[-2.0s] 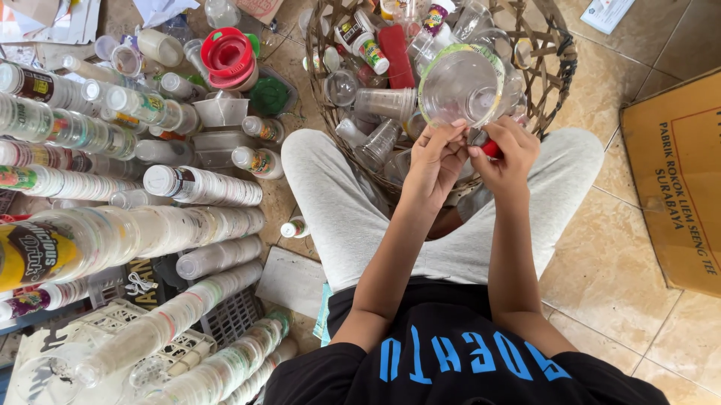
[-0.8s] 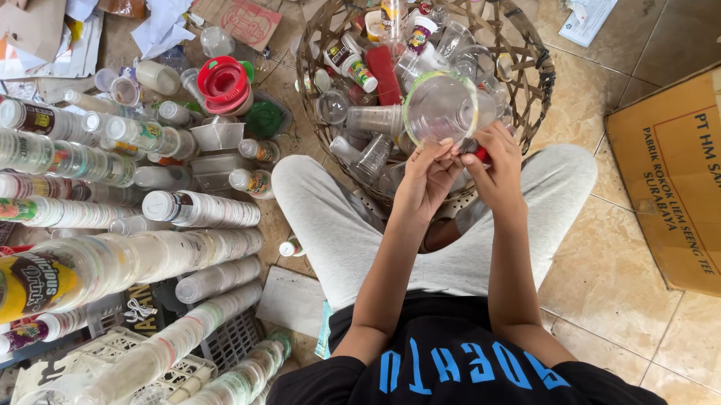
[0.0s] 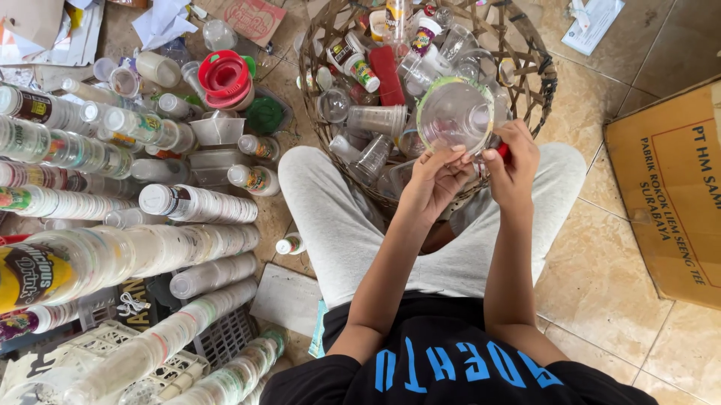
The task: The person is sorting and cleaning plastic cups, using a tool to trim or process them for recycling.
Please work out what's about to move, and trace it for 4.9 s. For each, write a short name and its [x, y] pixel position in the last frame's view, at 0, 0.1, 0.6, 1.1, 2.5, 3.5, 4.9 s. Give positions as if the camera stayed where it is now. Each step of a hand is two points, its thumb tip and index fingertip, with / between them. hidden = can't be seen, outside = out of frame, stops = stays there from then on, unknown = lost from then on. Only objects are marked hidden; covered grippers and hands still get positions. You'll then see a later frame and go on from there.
clear plastic cup with green rim: [455, 116] [458, 116] [463, 125] [463, 139] [434, 101] [452, 111] [464, 114]
red utility knife: [500, 149] [502, 153] [509, 158] [514, 151] [484, 154] [484, 157] [496, 156]
left hand: [462, 149]/[453, 152] [460, 150]/[450, 153] [465, 157]/[447, 160] [458, 170]/[435, 170] [445, 132]/[431, 136] [462, 140]/[448, 137] [470, 146]/[456, 142]
right hand: [485, 150]/[487, 134] [486, 154]/[489, 138] [494, 158]/[495, 147] [505, 148]/[498, 142] [475, 155]/[471, 147] [462, 161]/[479, 150] [473, 155]/[492, 151]

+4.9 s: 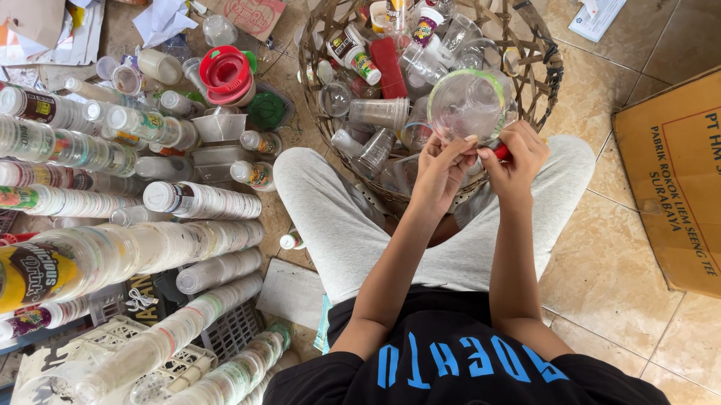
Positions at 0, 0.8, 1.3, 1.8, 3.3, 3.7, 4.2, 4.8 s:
clear plastic cup with green rim: [466, 107] [467, 108] [453, 103] [449, 97] [411, 94] [438, 102] [446, 106] [449, 109]
red utility knife: [500, 151] [508, 144] [520, 143] [503, 145] [464, 125] [477, 149] [486, 153] [503, 143]
left hand: [473, 140]/[458, 135] [473, 139]/[459, 135] [459, 134]/[444, 131] [446, 127]/[422, 142] [408, 120]/[392, 137] [438, 133]/[415, 145] [445, 138]/[422, 150] [444, 140]/[422, 154]
right hand: [476, 149]/[495, 145] [486, 139]/[499, 133] [506, 149]/[501, 133] [468, 133]/[476, 137] [467, 125]/[459, 142] [451, 147]/[463, 141] [459, 148]/[476, 146] [483, 133]/[492, 135]

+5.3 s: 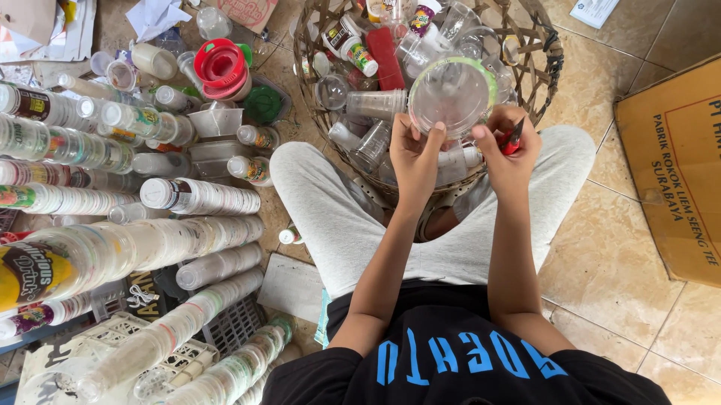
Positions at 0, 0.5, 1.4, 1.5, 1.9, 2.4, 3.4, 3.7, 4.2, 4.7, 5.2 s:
clear plastic cup with green rim: [452, 96] [469, 63] [404, 106] [391, 109] [358, 132] [373, 125] [390, 115] [390, 116] [374, 130] [349, 125] [361, 116]
red utility knife: [513, 141] [512, 150] [492, 144] [489, 138] [447, 155] [439, 157] [450, 157] [453, 159] [456, 159] [458, 159] [462, 138]
left hand: [441, 123]/[419, 139] [390, 114]/[405, 94] [439, 130]/[390, 87] [430, 128]/[373, 92] [407, 114]/[329, 110] [389, 107]/[351, 110] [412, 105]/[376, 102] [413, 105]/[376, 104] [400, 109]/[349, 121] [369, 103]/[323, 112] [390, 104]/[328, 109]
right hand: [477, 122]/[490, 121] [489, 116]/[487, 125] [451, 142]/[472, 120] [474, 152]/[480, 121] [437, 162]/[435, 146] [428, 159]/[426, 137] [436, 164]/[432, 129] [439, 157]/[427, 140] [439, 141]/[432, 119] [443, 168]/[451, 162] [444, 140]/[459, 144]

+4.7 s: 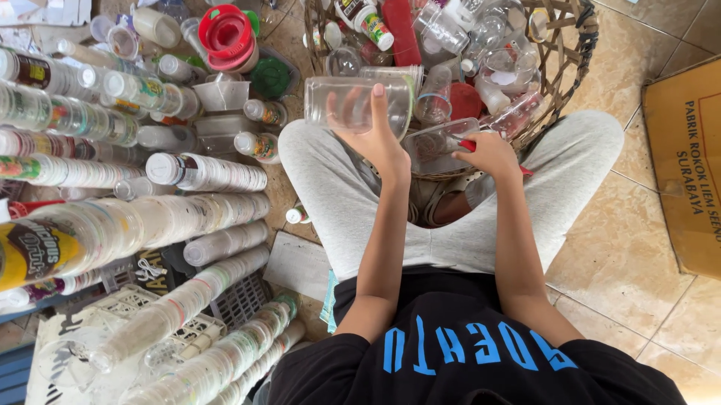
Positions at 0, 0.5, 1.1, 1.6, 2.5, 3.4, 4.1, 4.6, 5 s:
clear plastic cup with green rim: [360, 107] [374, 98] [388, 109] [423, 97] [425, 100] [411, 110] [401, 116] [416, 115] [420, 126]
red utility knife: [471, 145] [476, 123] [464, 153] [480, 151] [488, 145] [520, 123] [478, 123] [501, 150] [505, 158]
left hand: [383, 84]/[333, 92] [406, 86]/[339, 89] [414, 98]/[350, 95] [436, 108]/[412, 83] [463, 117]/[399, 85] [468, 139]/[387, 88] [469, 135]/[400, 87] [487, 140]/[403, 88] [490, 146]/[422, 99]
right hand: [454, 154]/[463, 148] [457, 125]/[473, 130] [450, 157]/[447, 139] [463, 153]/[463, 134] [465, 144]/[487, 114] [526, 94]/[523, 78] [463, 135]/[475, 125] [482, 153]/[483, 140] [485, 163]/[487, 153]

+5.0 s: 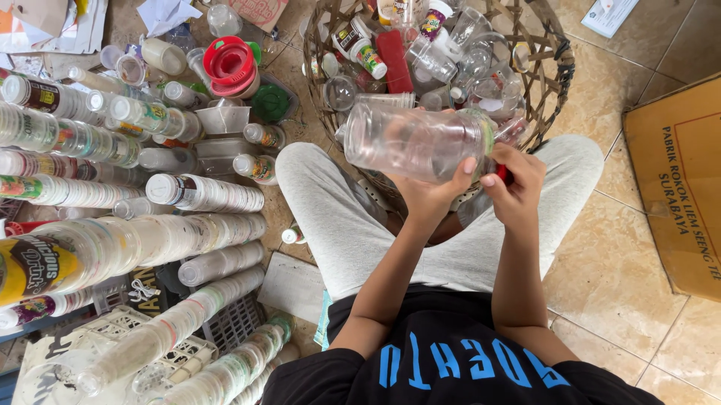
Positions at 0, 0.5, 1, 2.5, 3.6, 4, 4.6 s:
clear plastic cup with green rim: [418, 141] [426, 152] [417, 156] [421, 156] [414, 163] [407, 161] [415, 161]
left hand: [485, 160]/[420, 116] [482, 169]/[437, 118] [476, 175]/[413, 122] [471, 187]/[431, 121] [471, 190]/[423, 144] [458, 183]/[383, 136] [475, 191]/[361, 135]
right hand: [481, 176]/[483, 168] [491, 166]/[493, 166] [490, 178]/[488, 175] [493, 166]/[485, 172] [490, 175]/[478, 173] [483, 170]/[474, 176] [486, 183]/[475, 171]

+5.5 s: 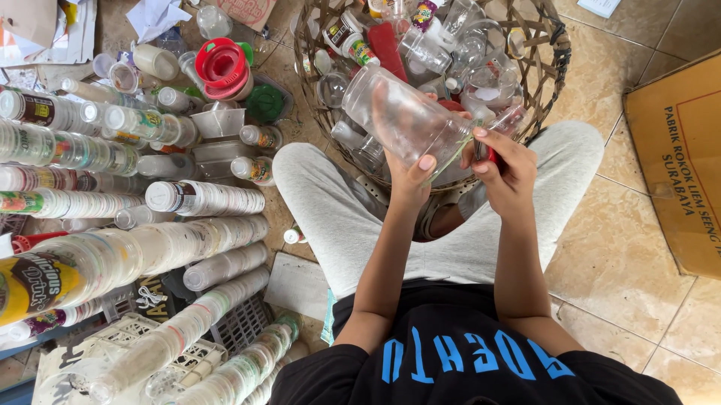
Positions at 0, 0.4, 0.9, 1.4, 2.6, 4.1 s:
clear plastic cup with green rim: [408, 120] [406, 119] [399, 126] [387, 131] [358, 110] [397, 120]
red utility knife: [487, 154] [486, 152] [482, 152] hidden [469, 126] [479, 162]
left hand: [447, 162]/[385, 100] [450, 157]/[386, 95] [441, 164]/[384, 117] [389, 165]/[380, 110] [327, 129]/[361, 89] [432, 167]/[387, 107]
right hand: [476, 163]/[470, 129] [474, 160]/[473, 130] [467, 156]/[468, 134] [507, 111]/[507, 85] [448, 128]/[462, 122] [467, 168]/[470, 134]

